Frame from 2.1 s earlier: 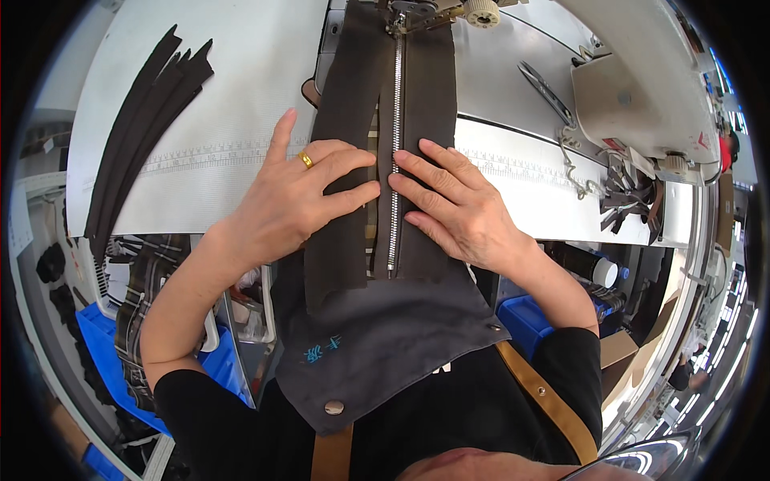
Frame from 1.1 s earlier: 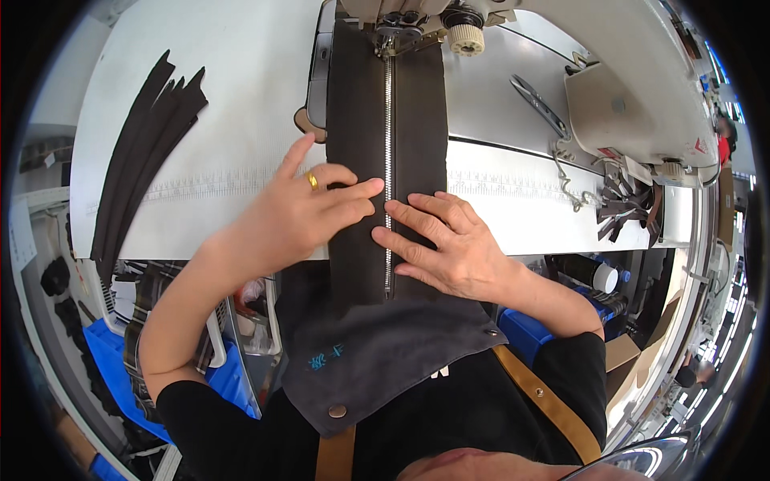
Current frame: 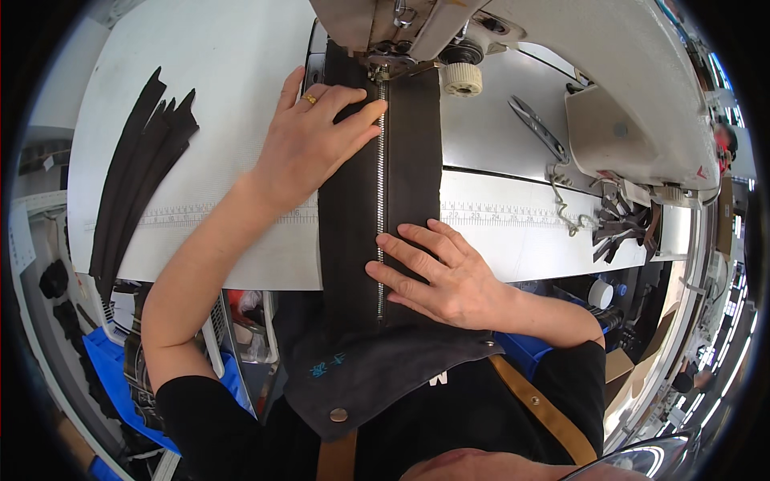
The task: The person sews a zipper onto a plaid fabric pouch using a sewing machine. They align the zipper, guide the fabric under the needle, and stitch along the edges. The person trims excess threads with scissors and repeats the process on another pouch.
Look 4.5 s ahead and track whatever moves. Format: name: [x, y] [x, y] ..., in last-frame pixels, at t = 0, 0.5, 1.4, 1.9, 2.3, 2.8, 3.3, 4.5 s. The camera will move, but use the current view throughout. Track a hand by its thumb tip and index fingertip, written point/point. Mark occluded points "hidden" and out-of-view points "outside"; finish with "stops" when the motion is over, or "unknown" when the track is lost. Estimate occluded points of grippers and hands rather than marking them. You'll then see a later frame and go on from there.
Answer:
dark zippered pouch panel with plaid ends: [380, 189] [383, 186] [381, 144] [381, 121] [383, 106] [380, 116] [378, 117] [381, 112]
left hand: [363, 137]/[381, 108] [361, 141]/[370, 104] [364, 146]/[375, 101] [365, 141]/[374, 100] [359, 135]/[373, 106] [361, 107]/[371, 95] [359, 104]/[369, 87] [368, 86]/[371, 83]
right hand: [396, 296]/[375, 266] [399, 287]/[377, 256] [406, 247]/[380, 217] [409, 191]/[383, 165] [412, 149]/[383, 125] [436, 93]/[427, 109] [385, 109]/[391, 97] [370, 189]/[374, 167]

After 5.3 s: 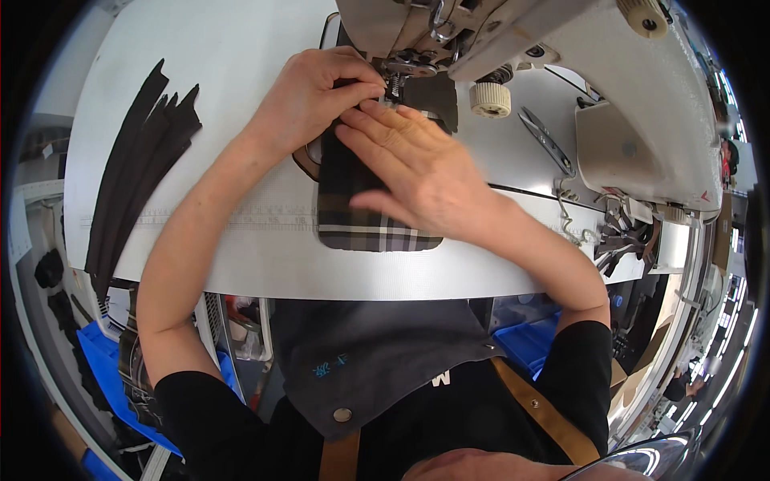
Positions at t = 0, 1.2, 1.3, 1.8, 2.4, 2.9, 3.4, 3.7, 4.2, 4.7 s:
dark zippered pouch panel with plaid ends: [403, 99] [385, 123] [383, 123] [382, 110] [379, 106] [383, 104] [336, 50] [302, 159] stops
metal thread snips: [546, 141] [546, 141] [546, 141] [546, 141] [546, 141] [546, 141] [566, 130] [535, 174] [420, 188] [412, 156]
left hand: [373, 88]/[375, 86] [357, 112]/[374, 105] [355, 112]/[373, 105] [348, 94]/[373, 88] [350, 89]/[373, 85] [349, 91]/[366, 81] [358, 102]/[357, 92] [318, 248]/[314, 246] [315, 264]/[316, 264] [320, 274]/[321, 274]
right hand: [358, 205]/[353, 141] [425, 133]/[393, 108] [425, 135]/[392, 111] [424, 122]/[394, 99] [428, 112]/[394, 91] [444, 120]/[418, 94] [569, 141]/[566, 134] [525, 178]/[540, 157] [434, 194]/[444, 182] [422, 159]/[425, 142]

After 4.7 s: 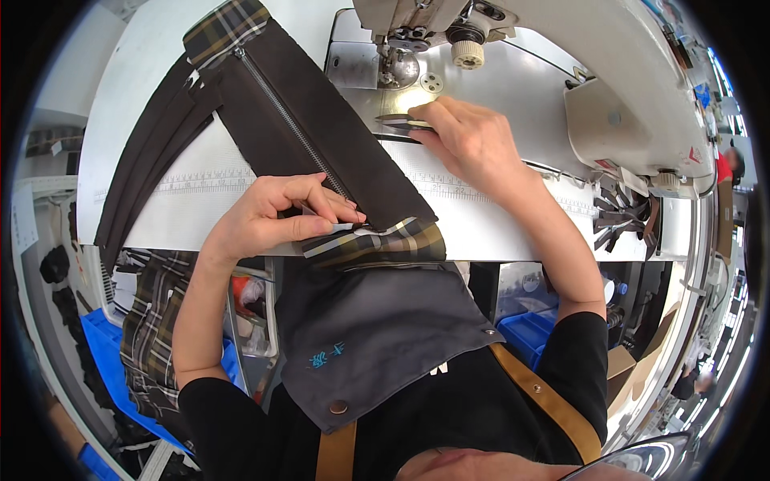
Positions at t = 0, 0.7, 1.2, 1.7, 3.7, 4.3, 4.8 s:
dark zippered pouch panel with plaid ends: [307, 138] [319, 142] [192, 406] [176, 414] hidden hidden hidden
plaid pouch panel with zipper slot: hidden hidden [171, 330] [170, 295] [284, 150] [327, 142] [389, 140]
metal thread snips: [411, 124] [504, 128] stops
left hand: [327, 229]/[329, 230] [284, 105]/[261, 127] [143, 380]/[126, 372] [151, 259]/[152, 258] unknown
right hand: [422, 132]/[424, 115] [373, 223]/[349, 171] [396, 178]/[378, 146] [401, 169]/[389, 151] [372, 174]/[350, 157] [394, 143]/[380, 125] [446, 101]/[441, 89]

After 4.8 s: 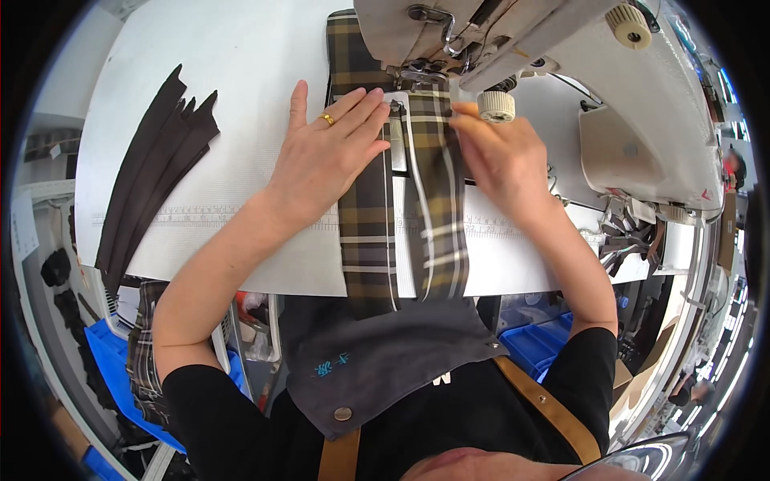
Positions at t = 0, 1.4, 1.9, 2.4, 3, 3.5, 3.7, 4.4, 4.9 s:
plaid pouch panel with zipper slot: [399, 168] [383, 174] [405, 181] [401, 171] [401, 171] [401, 181] [400, 183] [402, 177] [393, 169]
brown zipper with metal teeth: hidden hidden [637, 253] [498, 226] [417, 209] [411, 197] [406, 195] [405, 191] [407, 198]
left hand: [376, 145]/[383, 107] [359, 138]/[373, 101] [391, 168]/[413, 128] [432, 324]/[444, 314] [396, 316]/[406, 311] [377, 128]/[383, 112] [375, 126]/[383, 111] [378, 128]/[391, 114] [363, 138]/[376, 122]
right hand: [462, 128]/[457, 116] [602, 243]/[604, 230] [631, 256]/[640, 240] [511, 223]/[521, 200] [439, 146]/[420, 116] [429, 147]/[423, 133] [423, 145]/[416, 130] [428, 140]/[414, 122] [422, 136]/[416, 116]

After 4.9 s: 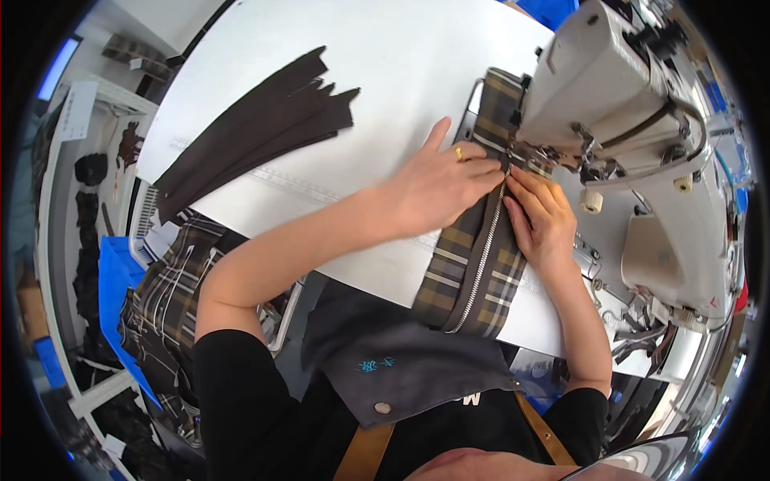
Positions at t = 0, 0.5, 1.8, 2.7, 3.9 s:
plaid pouch panel with zipper slot: [481, 216] [488, 214] [485, 224] [498, 241] [503, 242]
dark brown fabric strip: [247, 114] [240, 98] [394, 261] [466, 230] [463, 234]
left hand: [469, 182]/[482, 174] [274, 49]/[268, 43] [390, 232]/[428, 217] [470, 177]/[499, 170] [470, 208]/[502, 178]
right hand: [512, 198]/[514, 180] [514, 198]/[516, 179] [507, 201]/[509, 179] [505, 206]/[510, 179] [500, 207]/[518, 170]

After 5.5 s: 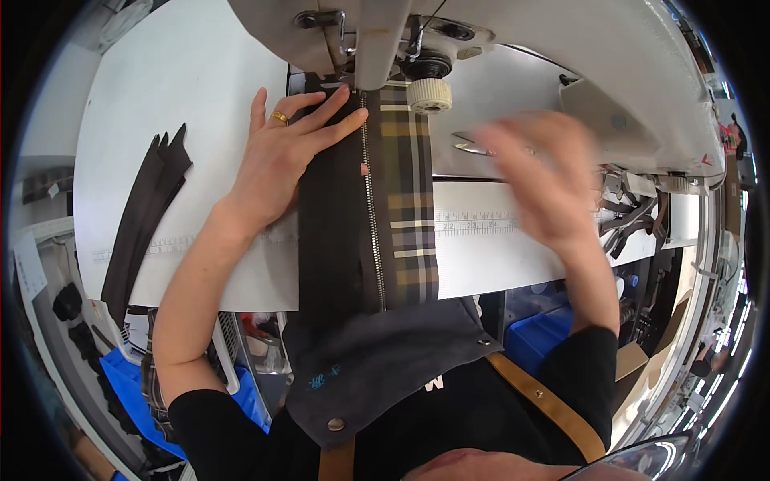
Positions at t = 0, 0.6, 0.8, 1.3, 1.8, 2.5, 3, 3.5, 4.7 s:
plaid pouch panel with zipper slot: [399, 174] [405, 175] [405, 176] [408, 172] [409, 169] [409, 192] [410, 193] [410, 199] [407, 181]
brown zipper with metal teeth: [371, 198] [376, 201] [374, 201] [377, 199] [378, 199] [387, 213] [387, 216] [386, 219] [375, 208]
dark brown fabric strip: [331, 210] [338, 214] [336, 215] [339, 213] [341, 211] [342, 236] [343, 234] [343, 239] [346, 225]
left hand: [327, 153]/[361, 116] [349, 165]/[362, 114] [348, 166]/[363, 115] [350, 160]/[364, 114] [341, 158]/[363, 119] [358, 304]/[358, 271] [358, 306]/[364, 280] [339, 306]/[359, 280] [328, 304]/[354, 287]
right hand: [619, 179]/[616, 134] [424, 96]/[432, 94] [428, 91]/[440, 90] [432, 89]/[445, 89] [439, 98]/[451, 92] [413, 307]/[389, 297] [398, 315]/[379, 298] [410, 323]/[395, 316] [401, 307]/[377, 286]

